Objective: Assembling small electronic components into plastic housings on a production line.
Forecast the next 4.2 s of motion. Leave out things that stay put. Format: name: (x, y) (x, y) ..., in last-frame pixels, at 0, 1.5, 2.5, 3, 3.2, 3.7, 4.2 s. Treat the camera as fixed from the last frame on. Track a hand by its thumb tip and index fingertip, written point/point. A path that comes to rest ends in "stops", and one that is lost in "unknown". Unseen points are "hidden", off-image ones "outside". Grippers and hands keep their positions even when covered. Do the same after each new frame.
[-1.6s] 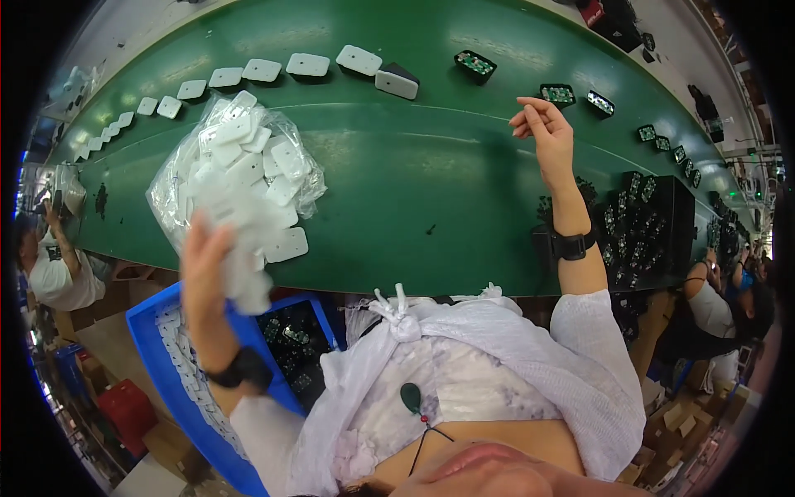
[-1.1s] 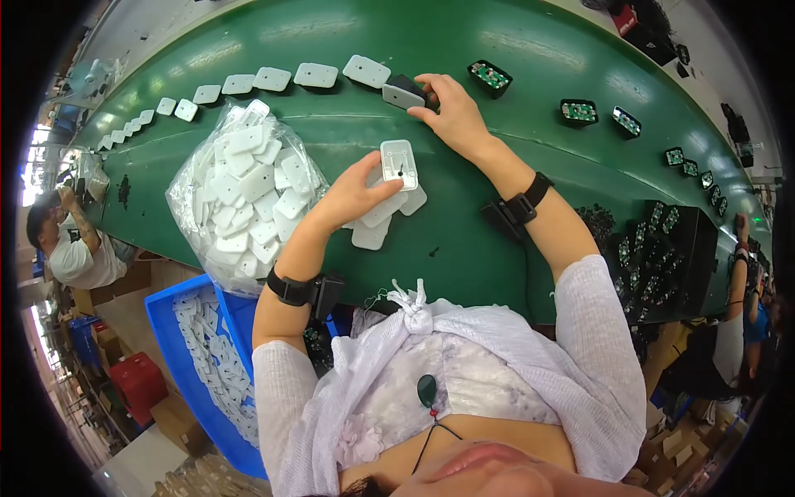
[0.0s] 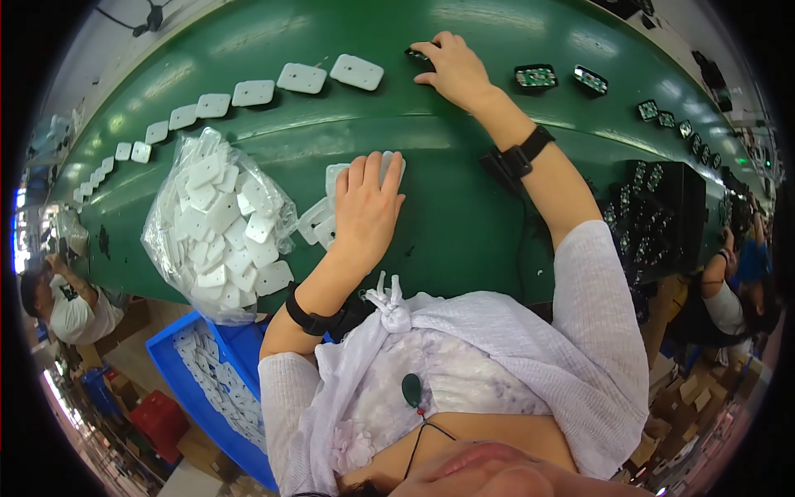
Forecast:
black housing with circuit board: (422, 56) (463, 171) (462, 169) (434, 130) (426, 122) (404, 102) (382, 84)
white plastic cover: (388, 168) (447, 179) (440, 166) (435, 158) (415, 117) (376, 78) (388, 73)
black housing with circuit board: (535, 78) (535, 78) (535, 78) (535, 78) (535, 78) (535, 78) (486, 77)
white plastic cover: (340, 180) (340, 180) (340, 180) (340, 180) (340, 180) (340, 180) (361, 158)
left hand: (397, 196)/(397, 154) (417, 176)/(438, 147) (432, 185)/(440, 151) (443, 164)/(445, 163) (400, 161)/(393, 146) (329, 182)/(321, 167) (335, 148)/(324, 147)
right hand: (424, 70)/(419, 46) (482, 182)/(472, 155) (468, 171)/(462, 137) (447, 146)/(446, 115) (437, 100)/(434, 77) (381, 60)/(378, 55) (469, 86)/(471, 63)

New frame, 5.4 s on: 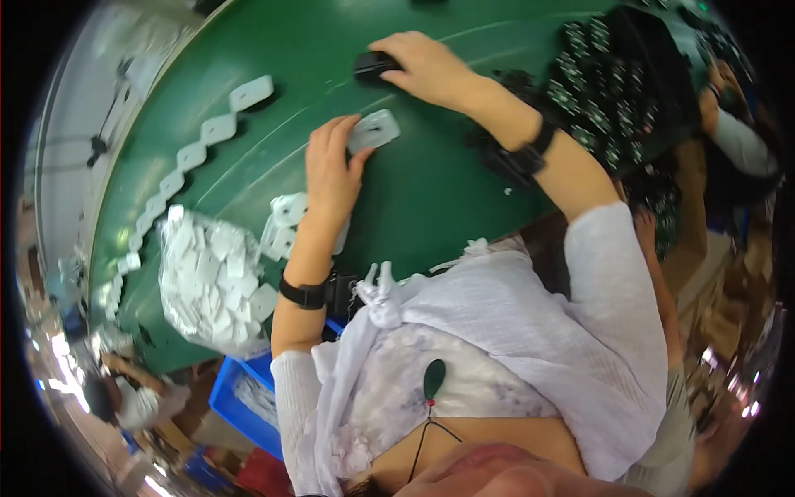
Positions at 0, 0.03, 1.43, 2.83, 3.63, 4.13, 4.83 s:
black housing with circuit board: (378, 67) (369, 72) (368, 137) (266, 111) hidden hidden hidden
white plastic cover: (373, 130) (365, 134) hidden (279, 115) (273, 158) (280, 164) (278, 166)
left hand: (353, 151)/(346, 122) (354, 151)/(346, 121) (351, 178)/(355, 135) (287, 158)/(284, 143) (284, 160)/(268, 140) (284, 162)/(276, 147) (288, 166)/(271, 147)
right hand: (378, 78)/(363, 57) (378, 78)/(366, 54) (399, 137)/(363, 126) (289, 96)/(281, 80) (278, 143)/(270, 128) (283, 137)/(281, 135) (287, 158)/(273, 135)

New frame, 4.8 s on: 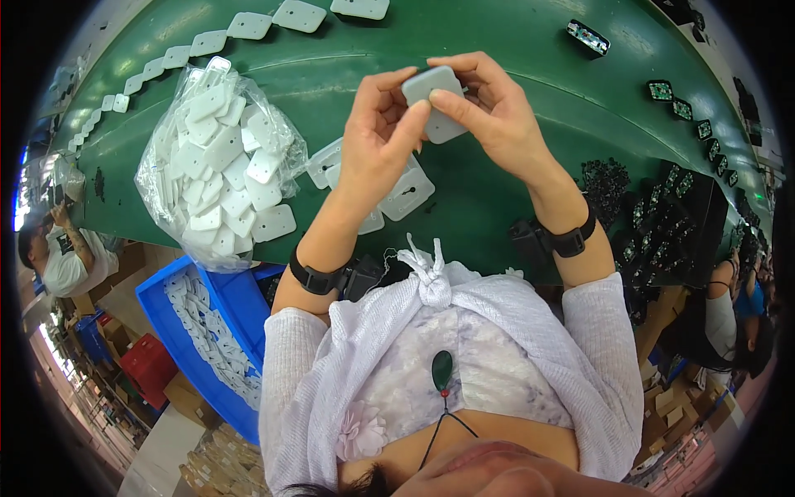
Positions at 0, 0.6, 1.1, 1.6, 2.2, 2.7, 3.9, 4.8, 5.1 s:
black housing with circuit board: hidden (455, 25) (406, 13) stops
white plastic cover: (436, 103) (447, 8) outside stops
black housing with circuit board: (586, 39) (586, 39) (586, 39) (555, 46) (524, 100) (483, 137) (495, 44) (424, 16) (424, 16)
white plastic cover: hidden (413, 154) (413, 154) (410, 135) (478, 134) hidden (485, 63) (423, 3) (423, 3)
white plastic cover: hidden (374, 140) (390, 117) (392, 117) (392, 117) (392, 117) (392, 117) (420, 114) (433, 123)
left hand: (426, 105)/(414, 72) (398, 173)/(396, 140) (425, 164)/(406, 118) (399, 156)/(412, 113) (454, 136)/(479, 101) (434, 144)/(474, 121) (415, 115)/(382, 100) (413, 129)/(390, 85) (429, 138)/(418, 85)
right hand: (436, 99)/(429, 65) (440, 4)/outside outside (544, 53)/(553, 37) (529, 117)/(532, 85) (499, 153)/(485, 122) (489, 54)/(491, 25) (492, 10)/outside (629, 118)/(650, 112)

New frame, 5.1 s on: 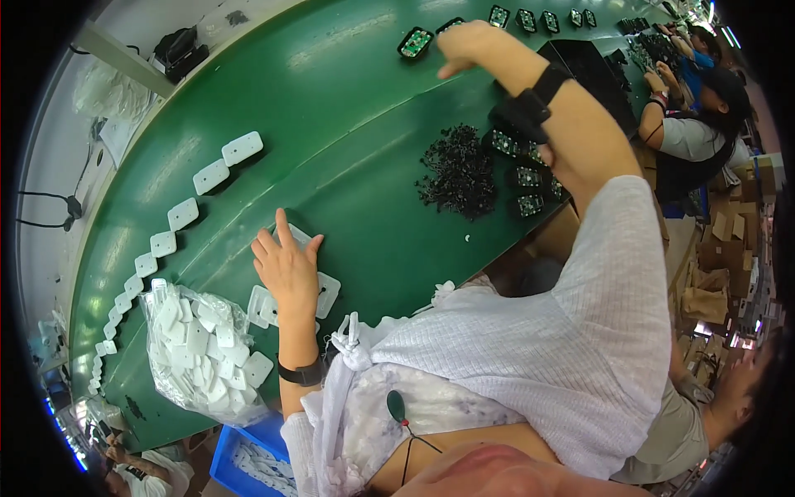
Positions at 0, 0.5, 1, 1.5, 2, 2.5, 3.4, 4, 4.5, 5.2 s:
black housing with circuit board: hidden (514, 103) (348, 174) (311, 223) (312, 222) (317, 213) (252, 124) (248, 164) (248, 164) hidden
white plastic cover: (293, 237) (280, 235) (324, 215) hidden hidden hidden (261, 132) (232, 161) stops
black housing with circuit board: hidden hidden hidden hidden hidden hidden hidden hidden (484, 127) (351, 183)
white plastic cover: hidden hidden (276, 324) (276, 324) (276, 324) (276, 324) (276, 324) (287, 319) (321, 242) (315, 227)
left hand: (317, 240)/(278, 213) (294, 250)/(269, 220) (330, 228)/(318, 195) (310, 241)/(310, 206) (318, 246)/(320, 209) (331, 221)/(313, 197) (260, 296)/(250, 297) (313, 324)/(277, 309) (327, 260)/(308, 222) (328, 239)/(312, 206)
right hand: (443, 80)/(457, 55) (520, 126)/(511, 95) (375, 169)/(359, 146) (353, 215)/(326, 199) (353, 214)/(324, 202) (336, 200)/(327, 184) (269, 121)/(264, 115) (399, 36)/(398, 21) (486, 135)/(474, 109) (372, 184)/(350, 167)

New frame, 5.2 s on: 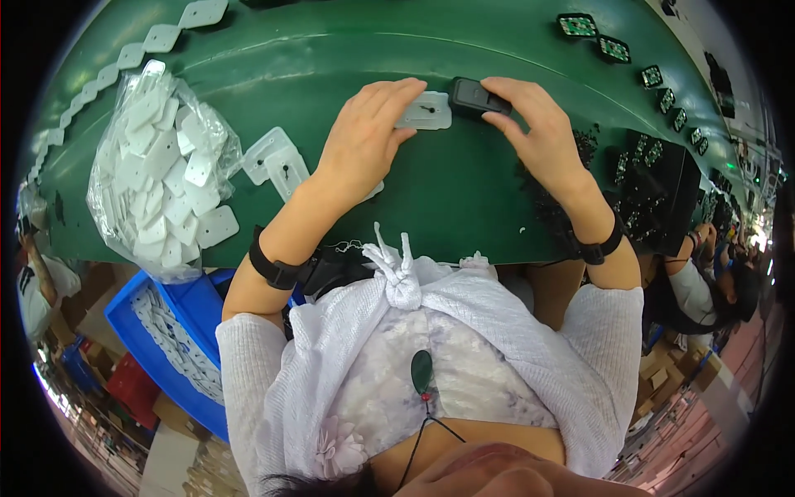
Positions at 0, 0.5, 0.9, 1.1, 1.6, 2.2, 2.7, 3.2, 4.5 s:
black housing with circuit board: (479, 98) (430, 112) (421, 117) (422, 112) (411, 61) outside outside (420, 2) hidden
white plastic cover: (425, 111) hidden hidden hidden (421, 93) (453, 2) outside outside outside
white plastic cover: (374, 189) (374, 189) (374, 189) (374, 189) (374, 189) (374, 189) (367, 185) (381, 157) (395, 138)
left hand: (402, 127)/(420, 84) (374, 135)/(412, 100) (370, 143)/(410, 103) (382, 146)/(410, 102) (412, 97)/(406, 94) (352, 102)/(349, 84) (367, 211)/(361, 161) (363, 174)/(373, 138) (382, 156)/(385, 115)
right hand: (492, 114)/(489, 83) (444, 127)/(430, 95) (441, 132)/(426, 101) (436, 128)/(423, 97) (431, 90)/(422, 50) outside outside (598, 117)/(613, 99) (453, 110)/(442, 72)

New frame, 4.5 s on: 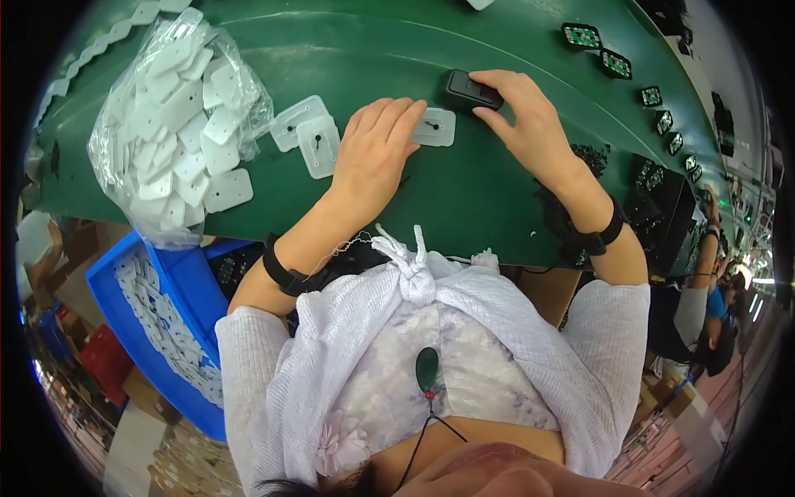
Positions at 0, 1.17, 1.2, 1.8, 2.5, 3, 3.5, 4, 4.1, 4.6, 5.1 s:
black housing with circuit board: (473, 92) (439, 115) (439, 115) (460, 74) outside (482, 10) (482, 10) (482, 10) hidden hidden hidden
white plastic cover: (430, 127) hidden hidden (457, 102) (499, 5) outside outside outside outside hidden hidden
black housing with circuit board: (580, 36) (580, 36) (580, 36) (580, 36) (580, 36) (566, 23) (526, 96) (502, 104) (482, 109) (469, 108) (478, 103)
white plastic cover: (318, 147) (318, 147) (318, 147) (318, 147) (320, 145) (334, 154) (459, 111) (460, 109) (451, 109) hidden hidden
left hand: (408, 144)/(420, 104) (410, 139)/(418, 99) (415, 134)/(418, 95) (428, 131)/(420, 111) (342, 169)/(306, 137) (329, 183)/(310, 142) (428, 132)/(451, 102) (419, 117)/(442, 75) (412, 111)/(442, 75) (406, 127)/(452, 101) (433, 129)/(451, 90)
right hand: (483, 111)/(480, 74) (450, 114)/(440, 84) (452, 101)/(442, 75) (457, 104)/(452, 54) (498, 8)/outside (558, 46)/(551, 14) (518, 80)/(519, 67) (509, 121)/(504, 84) (490, 124)/(483, 86) (478, 129)/(469, 97) (475, 118)/(472, 84)

